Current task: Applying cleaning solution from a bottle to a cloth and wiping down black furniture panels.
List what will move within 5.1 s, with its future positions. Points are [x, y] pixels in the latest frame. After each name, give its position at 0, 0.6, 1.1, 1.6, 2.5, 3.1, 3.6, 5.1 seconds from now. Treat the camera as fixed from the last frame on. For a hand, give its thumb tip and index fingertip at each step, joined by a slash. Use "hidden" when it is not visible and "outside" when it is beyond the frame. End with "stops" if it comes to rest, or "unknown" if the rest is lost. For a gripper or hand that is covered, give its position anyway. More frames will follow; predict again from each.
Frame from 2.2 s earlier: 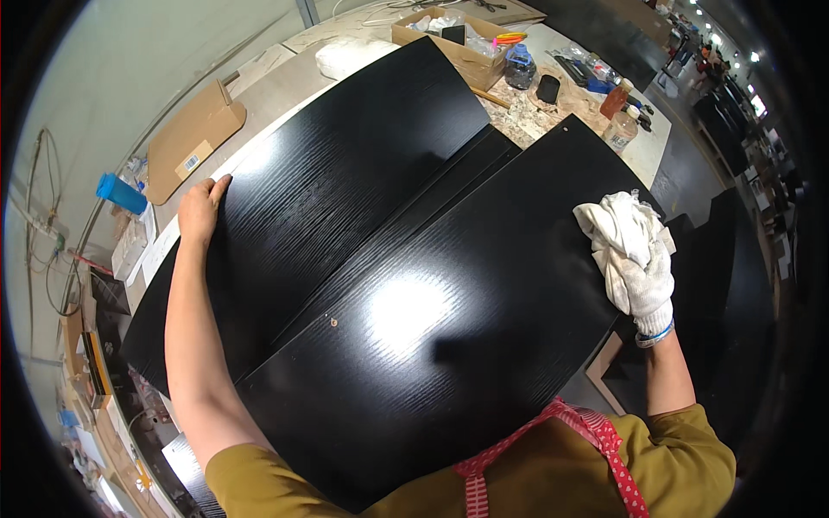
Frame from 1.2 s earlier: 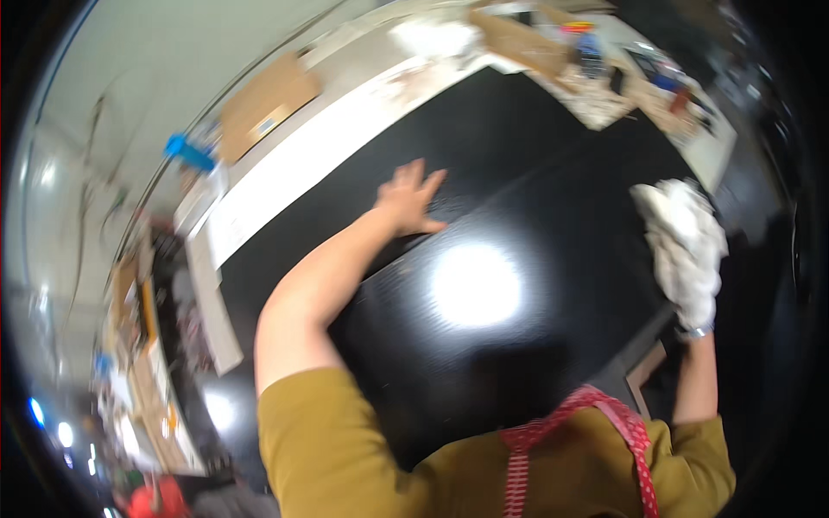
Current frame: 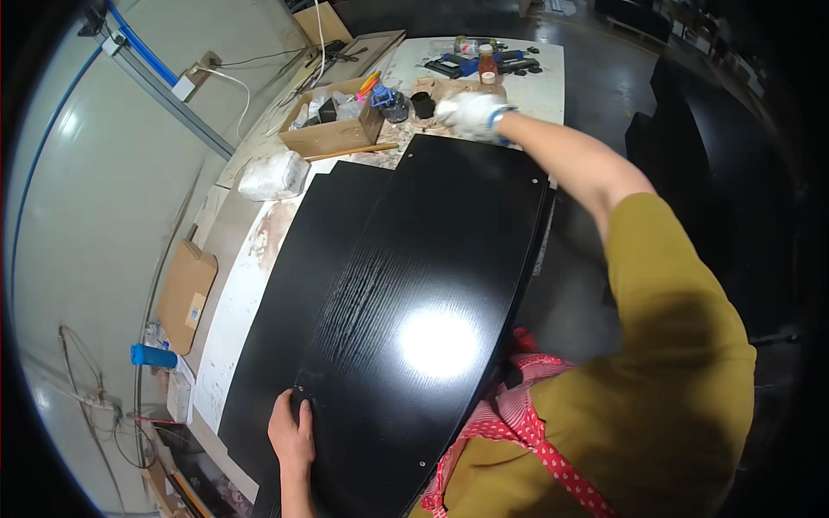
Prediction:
white wiping cloth: [453, 113] [513, 154] [474, 145] [429, 139] [475, 146] [543, 130] [552, 123] [505, 199]
black wood-grain panel: [408, 324] [433, 300] [438, 281] [445, 278] [444, 281] [442, 287] [436, 292] [397, 340]
left hand: [303, 405]/[288, 392] [407, 183]/[378, 192] [409, 187]/[383, 207] [410, 183]/[384, 203] [398, 182]/[376, 207] [391, 175]/[378, 198] [388, 179]/[377, 199] [309, 326]/[301, 336]
right hand: [434, 128]/[428, 123] [512, 164]/[508, 153] [462, 155]/[456, 148] [416, 144]/[408, 141] [483, 138]/[474, 145] [529, 126]/[517, 128] [542, 127]/[536, 128] [511, 232]/[501, 225]

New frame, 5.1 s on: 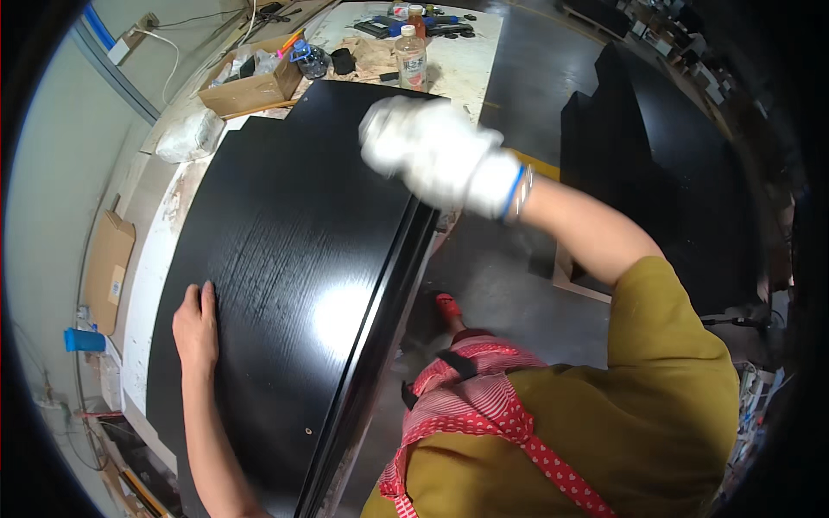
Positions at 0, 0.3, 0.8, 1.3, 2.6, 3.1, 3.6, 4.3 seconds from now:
white wiping cloth: [399, 136] [375, 239] [383, 223] [315, 426] [272, 489] outside [289, 443] [524, 178]
black wood-grain panel: [295, 298] [290, 286] [290, 280] [288, 307] [256, 396] [245, 434] [245, 445] [273, 308]
left hand: [204, 284]/[200, 296] [207, 281]/[204, 301] [204, 285]/[202, 304] [205, 289]/[196, 290] [176, 464]/[172, 456] [182, 478]/[173, 470] [185, 484]/[173, 474] [173, 480]/[158, 468]
right hand: [405, 171]/[394, 164] [384, 220]/[377, 227] [398, 225]/[386, 216] [327, 454]/[307, 452] [299, 500]/[285, 495] outside [306, 454]/[280, 436] [546, 144]/[523, 139]

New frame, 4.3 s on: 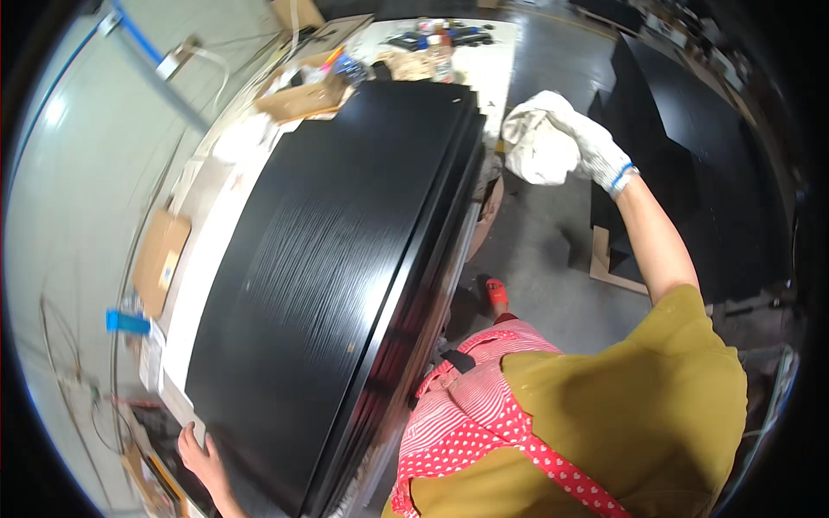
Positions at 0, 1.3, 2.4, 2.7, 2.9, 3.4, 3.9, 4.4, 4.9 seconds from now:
white wiping cloth: [540, 140] [488, 120] [497, 95] [497, 96] [499, 96] [518, 95] [511, 106] [447, 31] [340, 106]
black wood-grain panel: [330, 272] [443, 88] [443, 88] [443, 88] [443, 88] [443, 88] [443, 88] [369, 217] [362, 229]
clear solution bottle with white cap: [440, 60] [441, 64] [458, 56] [457, 63] [457, 62] [459, 57] [451, 59] stops
left hand: [203, 438]/[189, 426] [441, 81]/[432, 71] [442, 88]/[453, 62] [442, 95]/[455, 72] [443, 92]/[455, 70] [461, 76]/[445, 61] [445, 84]/[425, 66] [254, 253]/[238, 253] [265, 252]/[266, 278]
right hand: [553, 110]/[536, 109] [499, 114]/[492, 115] [512, 76]/[491, 79] [514, 77]/[494, 80] [516, 76]/[495, 78] [541, 76]/[519, 78] [534, 81]/[511, 87] [455, 15]/[438, 23] [343, 111]/[342, 111]

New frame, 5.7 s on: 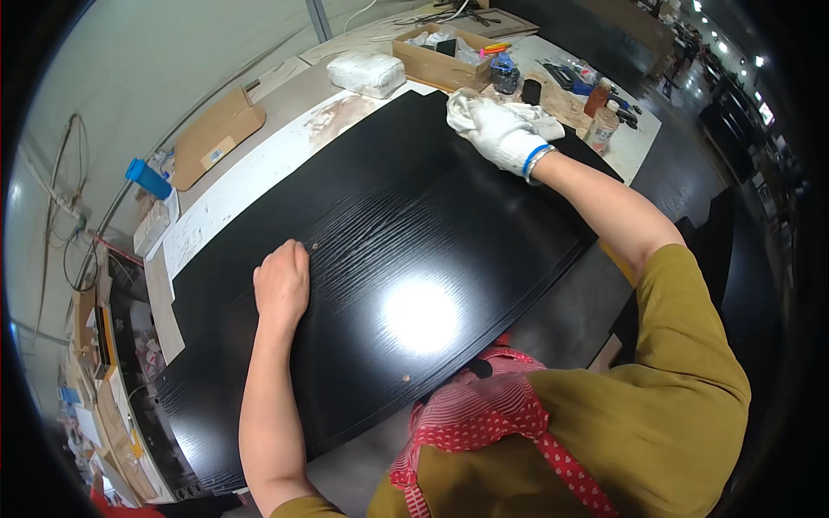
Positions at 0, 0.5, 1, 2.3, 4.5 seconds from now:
white wiping cloth: [482, 117] [441, 131] [321, 212] [156, 361] [153, 409]
black wood-grain panel: [402, 298] [377, 306] [316, 357] [246, 405] [233, 426]
left hand: [299, 243]/[296, 257] [315, 386]/[286, 346] [335, 384]/[308, 347] [341, 437]/[305, 395] [332, 429]/[298, 405]
right hand: [456, 134]/[456, 134] [409, 152]/[416, 155] [306, 243]/[310, 237] [163, 378]/[159, 362] [171, 428]/[168, 431]

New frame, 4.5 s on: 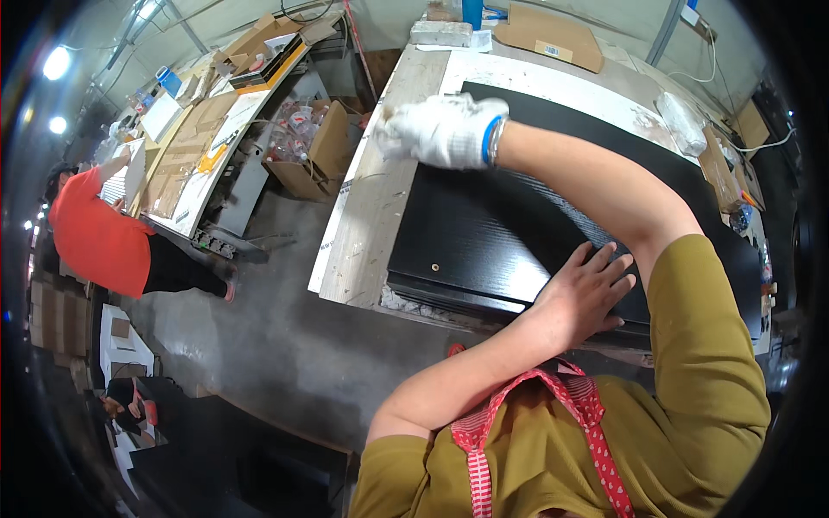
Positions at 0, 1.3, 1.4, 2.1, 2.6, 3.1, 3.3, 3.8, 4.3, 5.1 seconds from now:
white wiping cloth: [404, 129] [554, 263] [517, 246] [688, 297] [733, 302] [750, 297] [758, 331] [764, 290] [761, 305] [751, 246]
black wood-grain panel: [570, 240] [596, 252] [607, 249] [655, 258] [661, 266] [660, 261] [659, 262] [716, 271] [732, 311] [673, 284]
left hand: [614, 318]/[629, 277] [433, 166]/[427, 136] [433, 163]/[430, 133] [660, 180]/[646, 163] [654, 193]/[634, 180] [641, 186]/[624, 175] [637, 182]/[621, 171] [651, 149]/[641, 140] [687, 319]/[715, 293] [678, 212]/[664, 199]
right hand: [399, 166]/[379, 166] [523, 321]/[503, 300] [486, 315]/[470, 293] [665, 303]/[661, 291] [726, 291]/[727, 290] [747, 295]/[746, 293] [760, 321]/[757, 319] [766, 280]/[763, 281] [756, 321]/[752, 318] [747, 245]/[745, 242]

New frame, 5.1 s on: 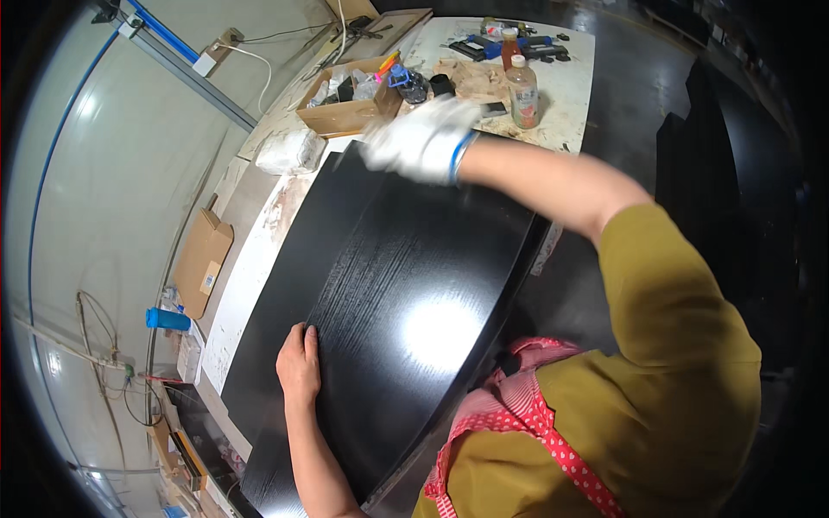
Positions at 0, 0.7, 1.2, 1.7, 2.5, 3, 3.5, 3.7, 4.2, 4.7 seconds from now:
white wiping cloth: [408, 136] [441, 112] [414, 156] [413, 187] [422, 104] [495, 130] [489, 228] [562, 137] [547, 139] [603, 141]
black wood-grain panel: [408, 317] [409, 304] [409, 308] [407, 316] [429, 235] [444, 281] [390, 277] [409, 265] [416, 273] [430, 298]
thin dark scraper blade: hidden [382, 140] [350, 186] [358, 272] hidden hidden hidden [486, 156] hidden hidden
left hand: [311, 323]/[306, 318] [312, 323]/[308, 321] [313, 324]/[308, 326] [309, 332]/[304, 330] [394, 200]/[368, 188] [395, 200]/[372, 193] [381, 202]/[362, 194] [384, 198]/[366, 188] [390, 193]/[370, 181] [398, 193]/[376, 182]
right hand: [400, 153]/[401, 148] [413, 137]/[414, 139] [385, 185]/[382, 181] [397, 228]/[397, 216] [421, 121]/[421, 117] [494, 157]/[487, 145] [466, 266]/[464, 242] [516, 176]/[516, 165] [529, 158]/[529, 154] [578, 122]/[578, 119]

